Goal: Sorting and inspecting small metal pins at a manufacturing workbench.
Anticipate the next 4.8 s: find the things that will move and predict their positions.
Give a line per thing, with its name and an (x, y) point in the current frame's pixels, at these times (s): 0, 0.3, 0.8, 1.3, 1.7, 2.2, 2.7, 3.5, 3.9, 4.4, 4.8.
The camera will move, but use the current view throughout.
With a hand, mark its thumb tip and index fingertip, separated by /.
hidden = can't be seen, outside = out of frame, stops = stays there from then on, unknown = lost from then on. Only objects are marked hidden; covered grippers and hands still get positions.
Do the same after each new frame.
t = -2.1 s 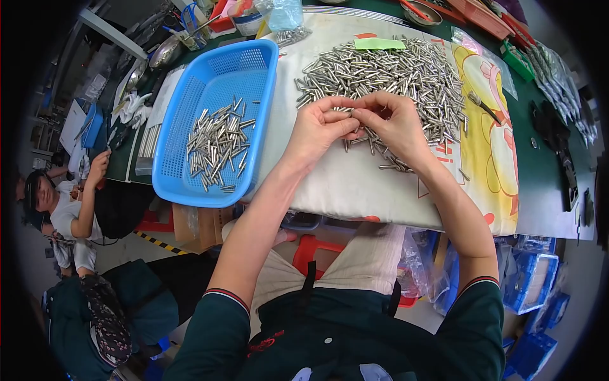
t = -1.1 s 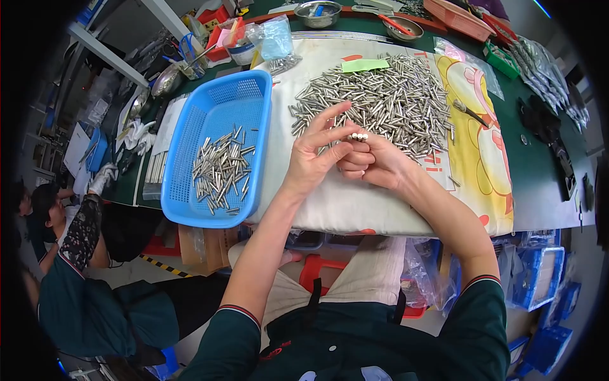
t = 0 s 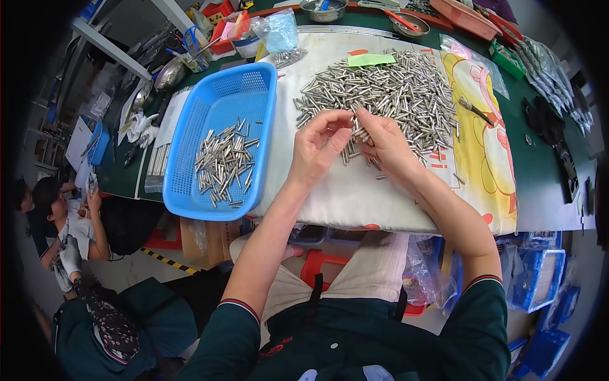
small bunch of metal pins: (356, 124) (357, 161) (268, 171) hidden hidden hidden hidden hidden hidden hidden hidden
left hand: (349, 139)/(356, 127) (350, 160)/(353, 166) (260, 179)/(264, 182) (289, 181)/(295, 166) (305, 160)/(314, 146) (305, 156)/(314, 141) (303, 159)/(304, 150) (314, 147)/(318, 142) (323, 142)/(326, 135) (335, 132)/(338, 125) (334, 133)/(337, 127)
right hand: (355, 114)/(360, 140) (340, 137)/(348, 156) (345, 124)/(356, 146) (346, 148)/(354, 145) (342, 166)/(342, 160) (348, 151)/(343, 144) (340, 149)/(339, 145) (346, 148)/(348, 142) (352, 140)/(356, 136) (346, 136)/(348, 128) (345, 137)/(345, 128)

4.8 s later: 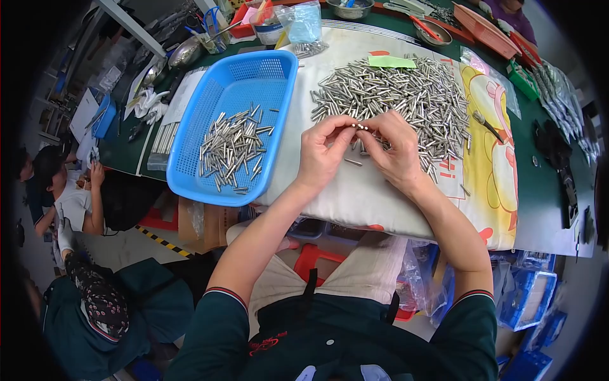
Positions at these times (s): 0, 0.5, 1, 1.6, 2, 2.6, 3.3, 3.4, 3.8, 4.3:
small bunch of metal pins: (360, 127) (361, 125) (359, 132) (358, 140) (356, 140) (363, 142) (373, 144) stops
left hand: (350, 130)/(353, 124) (350, 131)/(356, 124) (347, 129)/(356, 129) (349, 135)/(359, 137) (355, 142)/(363, 138) (366, 169)/(378, 148) (364, 155)/(372, 135) (364, 155)/(373, 142) stops
right hand: (360, 135)/(362, 126) (361, 134)/(363, 130) (360, 129)/(367, 138) (359, 135)/(357, 132) (357, 135)/(360, 135) (357, 148)/(360, 153) (362, 125)/(378, 151) (356, 130)/(371, 152) (353, 134)/(369, 155) (353, 135)/(373, 158)

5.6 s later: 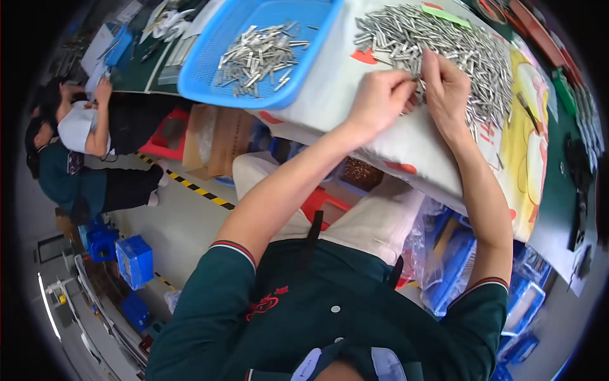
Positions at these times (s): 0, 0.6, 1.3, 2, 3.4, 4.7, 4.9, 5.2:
small bunch of metal pins: (417, 81) (268, 25) hidden hidden hidden hidden hidden hidden
left hand: (416, 84)/(420, 90) (269, 34)/(262, 29) (397, 101)/(400, 89) (376, 81)/(383, 72) (378, 85)/(379, 79) (398, 72)/(398, 67) (414, 51)/(413, 45) (415, 59)/(417, 51)
right hand: (423, 55)/(427, 77) (400, 117)/(405, 113) (418, 63)/(420, 57) (416, 62)/(412, 58) (402, 75)/(402, 69) (418, 82)/(421, 79) (426, 61)/(428, 56) (427, 64)/(429, 54)

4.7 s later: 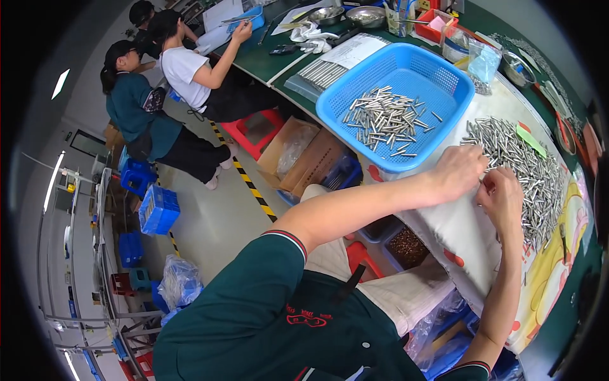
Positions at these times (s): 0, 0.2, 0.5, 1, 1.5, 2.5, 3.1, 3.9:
small bunch of metal pins: hidden (500, 159) (499, 167) (497, 169) (497, 168) (493, 170) (494, 170) (494, 179)
left hand: (475, 175)/(476, 170) (493, 162)/(494, 156) (491, 168)/(495, 162) (488, 171)/(493, 163) (489, 169)/(495, 163) (487, 169)/(492, 167) (489, 175)/(491, 166) (489, 185)/(494, 163)
right hand: (486, 187)/(489, 186) (498, 172)/(501, 168) (498, 175)/(502, 168) (495, 176)/(500, 170) (495, 175)/(500, 171) (496, 173)/(494, 177) stops

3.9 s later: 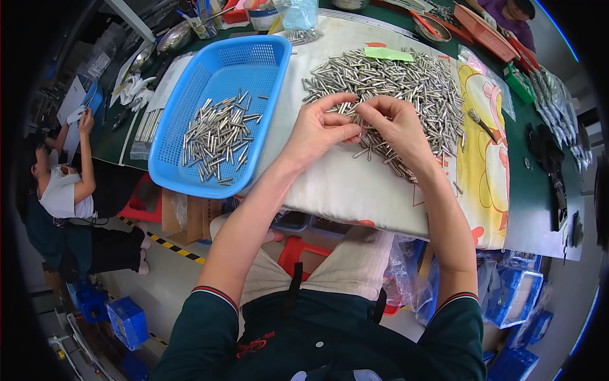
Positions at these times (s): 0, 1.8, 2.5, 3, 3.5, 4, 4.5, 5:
small bunch of metal pins: (359, 118) (345, 107) (351, 120) (346, 125) (344, 132) (191, 118) hidden hidden
left hand: (355, 128)/(352, 101) (341, 110)/(349, 106) (350, 122)/(356, 114) (340, 118)/(357, 122) (340, 127)/(352, 130) (190, 119)/(189, 110) (314, 132)/(319, 123) (315, 129)/(313, 122)
right hand: (357, 111)/(357, 115) (364, 103)/(356, 108) (357, 111)/(356, 111) (367, 103)/(366, 102) (371, 101)/(370, 99) (357, 136)/(365, 136) (354, 135)/(355, 133) (341, 126)/(344, 122)

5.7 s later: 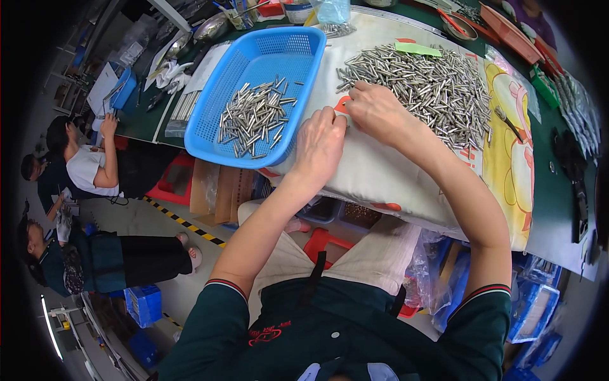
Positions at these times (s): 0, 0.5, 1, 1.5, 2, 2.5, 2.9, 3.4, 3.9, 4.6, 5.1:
small bunch of metal pins: hidden (378, 87) (393, 93) (390, 95) (389, 95) (387, 96) (387, 99) (388, 106) (396, 108) (410, 111) (407, 114)
left hand: (334, 131)/(335, 129) (367, 92)/(371, 88) (384, 97)/(389, 91) (378, 99)/(382, 91) (379, 99)/(382, 93) (383, 102)/(382, 96) (384, 107)/(383, 100) (391, 115)/(389, 101) (398, 138)/(403, 108) (393, 113)/(406, 103) (394, 114)/(406, 107)
right hand: (356, 118)/(359, 115) (379, 95)/(380, 90) (390, 97)/(394, 94) (387, 101)/(388, 92) (388, 102)/(389, 95) (387, 100)/(390, 99) (390, 101)/(388, 101) (390, 103)/(392, 109) (391, 112)/(394, 129) (394, 97)/(414, 127) (390, 99)/(413, 128)

